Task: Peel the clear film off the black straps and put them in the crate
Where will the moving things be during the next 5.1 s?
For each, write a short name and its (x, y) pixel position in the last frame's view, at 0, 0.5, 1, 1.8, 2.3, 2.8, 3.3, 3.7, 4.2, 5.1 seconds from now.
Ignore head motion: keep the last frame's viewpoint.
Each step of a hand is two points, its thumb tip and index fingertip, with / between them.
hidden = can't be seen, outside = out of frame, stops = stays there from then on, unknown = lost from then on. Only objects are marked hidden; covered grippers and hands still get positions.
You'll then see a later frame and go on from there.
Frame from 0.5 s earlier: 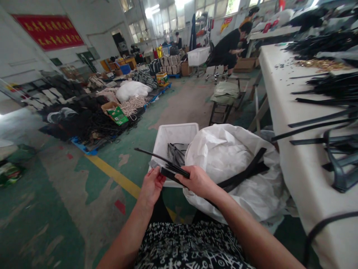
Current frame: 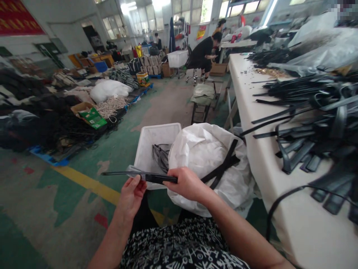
bundle of black straps: (186, 182) (183, 182) (185, 177) (270, 148) (281, 152) (280, 152) (189, 175) (185, 187) (182, 190) (184, 172)
black strap: (154, 179) (155, 180) (161, 173) (167, 132) hidden hidden hidden hidden hidden hidden
clear film sleeve: (136, 172) (141, 173) (155, 169) (155, 114) hidden hidden hidden hidden hidden hidden
clear film sleeve: hidden hidden hidden hidden hidden (193, 176) (150, 197) (163, 201) (155, 201) (162, 172)
left hand: (142, 176)/(138, 176) (148, 175)/(145, 176) (162, 173)/(160, 173) (161, 122)/(159, 121) (181, 162)/(180, 163) (191, 177)/(190, 179) (156, 173)/(156, 174) (166, 198)/(168, 198) (159, 200)/(161, 203) (140, 236)/(146, 218)
right hand: (165, 182)/(168, 186) (162, 181)/(167, 186) (165, 173)/(169, 180) (265, 132)/(252, 138) (284, 130)/(269, 137) (272, 135)/(257, 141) (166, 172)/(167, 179) (165, 179)/(164, 183) (164, 190)/(166, 198) (166, 169)/(164, 169)

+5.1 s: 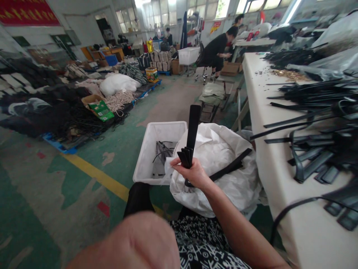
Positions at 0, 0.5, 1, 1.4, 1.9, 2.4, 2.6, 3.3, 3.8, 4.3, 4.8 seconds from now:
bundle of black straps: (191, 172) (191, 172) (189, 173) (187, 173) (186, 173) (183, 185) (184, 187) (185, 187) (185, 186) (185, 185) (186, 178)
black strap: hidden hidden hidden hidden hidden hidden hidden (163, 179) (162, 178) (164, 179) (162, 169)
clear film sleeve: (169, 169) (171, 184) (171, 186) (170, 188) (158, 181) (144, 167) (145, 168) (146, 171) (149, 173) (150, 171) (154, 163)
left hand: (149, 228)/(154, 212) (174, 187)/(177, 186) (171, 192)/(170, 190) (176, 199)/(175, 191) (166, 187)/(166, 190) (150, 167)/(150, 169) (151, 169)/(151, 170) (154, 173)/(152, 172) (151, 170)/(151, 173) (159, 175)/(159, 176) (162, 168)/(161, 170)
right hand: (173, 167)/(171, 166) (173, 168)/(169, 167) (170, 170)/(166, 169) (169, 170)/(165, 169) (170, 166)/(169, 170) (170, 182)/(172, 192) (169, 185)/(172, 193) (169, 184)/(170, 184) (169, 184)/(172, 184) (166, 182)/(169, 183) (174, 176)/(177, 175)

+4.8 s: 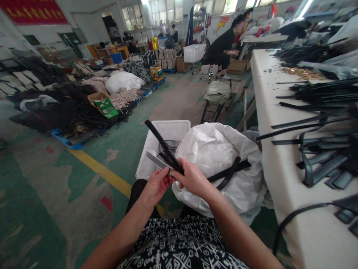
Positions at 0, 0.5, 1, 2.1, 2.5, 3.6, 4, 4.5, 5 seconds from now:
bundle of black straps: (189, 177) (199, 172) (198, 172) (203, 172) (229, 161) (309, 169) (312, 171) (196, 180) (212, 160)
black strap: (165, 167) (173, 168) (174, 165) (177, 165) (180, 155) hidden hidden hidden hidden
clear film sleeve: (157, 161) (157, 158) (158, 156) (165, 155) (176, 145) hidden hidden hidden hidden
clear film sleeve: hidden hidden hidden hidden hidden hidden (201, 172) (174, 173) (182, 176)
left hand: (164, 166)/(164, 168) (164, 160)/(162, 163) (166, 158)/(166, 161) (173, 158)/(170, 161) (182, 148)/(177, 149) (214, 181)/(214, 176) (201, 169)/(199, 171) (170, 172)/(170, 173) (176, 191)/(173, 191)
right hand: (176, 174)/(179, 173) (181, 168)/(184, 168) (182, 168)/(182, 166) (183, 166)/(183, 165) (213, 152)/(213, 153) (279, 153)/(276, 153) (279, 155)/(275, 154) (180, 179)/(179, 185) (196, 152)/(196, 158)

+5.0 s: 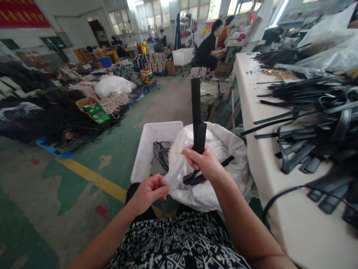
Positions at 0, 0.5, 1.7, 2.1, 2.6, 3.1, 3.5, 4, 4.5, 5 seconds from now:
bundle of black straps: (199, 155) (212, 149) (187, 174) (180, 178) (194, 166) (193, 166) (188, 169) (184, 187) (183, 188) (185, 185)
clear film sleeve: (172, 173) (174, 182) (170, 179) (167, 190) (173, 174) (177, 180) (160, 161) (164, 157) stops
left hand: (168, 188)/(165, 189) (169, 191)/(168, 192) (165, 183)/(159, 160) (165, 192)/(164, 165) unknown
right hand: (183, 149)/(184, 155) (200, 133)/(201, 136) (176, 171)/(173, 178) (170, 186)/(163, 186) (181, 166)/(177, 169) (179, 167)/(176, 171) (183, 158)/(176, 164) (178, 189)/(184, 199) (176, 189)/(181, 196) (177, 184)/(181, 193)

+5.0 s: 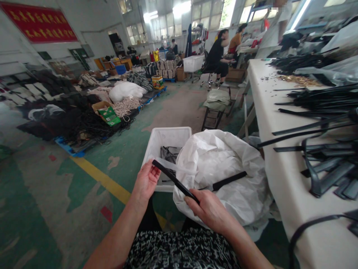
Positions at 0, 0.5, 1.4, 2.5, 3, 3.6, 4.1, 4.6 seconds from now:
bundle of black straps: (195, 199) (194, 200) (194, 202) (193, 201) (212, 184) (205, 184) (200, 182) (199, 183)
black strap: (167, 173) (166, 171) (166, 173) (175, 187) (181, 171) (166, 161) (173, 173) (176, 174)
clear film sleeve: (172, 166) (173, 167) (172, 167) (167, 164) (160, 154) (129, 137) (148, 153) (157, 162)
left hand: (151, 162)/(151, 161) (150, 162)/(152, 161) (149, 160)/(151, 161) (164, 170)/(164, 172) (165, 161)/(162, 161) (173, 164)/(173, 163) (162, 164)/(161, 165) (165, 166)/(165, 167)
right hand: (186, 197)/(190, 207) (185, 198)/(189, 208) (184, 201)/(189, 211) (181, 199)/(185, 208) (197, 179)/(202, 187) (190, 176)/(193, 183) (183, 176)/(187, 184) (184, 175)/(189, 183)

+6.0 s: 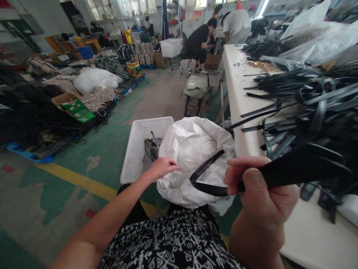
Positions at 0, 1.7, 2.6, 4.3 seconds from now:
bundle of black straps: (243, 185) (214, 180) (191, 163) (196, 169)
clear film sleeve: hidden (170, 170) (153, 173) (79, 179)
left hand: (177, 167)/(176, 167) (167, 169)/(168, 174) (142, 180)/(146, 178) unknown
right hand: (248, 166)/(231, 164) (202, 151)/(199, 152) (175, 157)/(179, 161) (182, 165)/(183, 165)

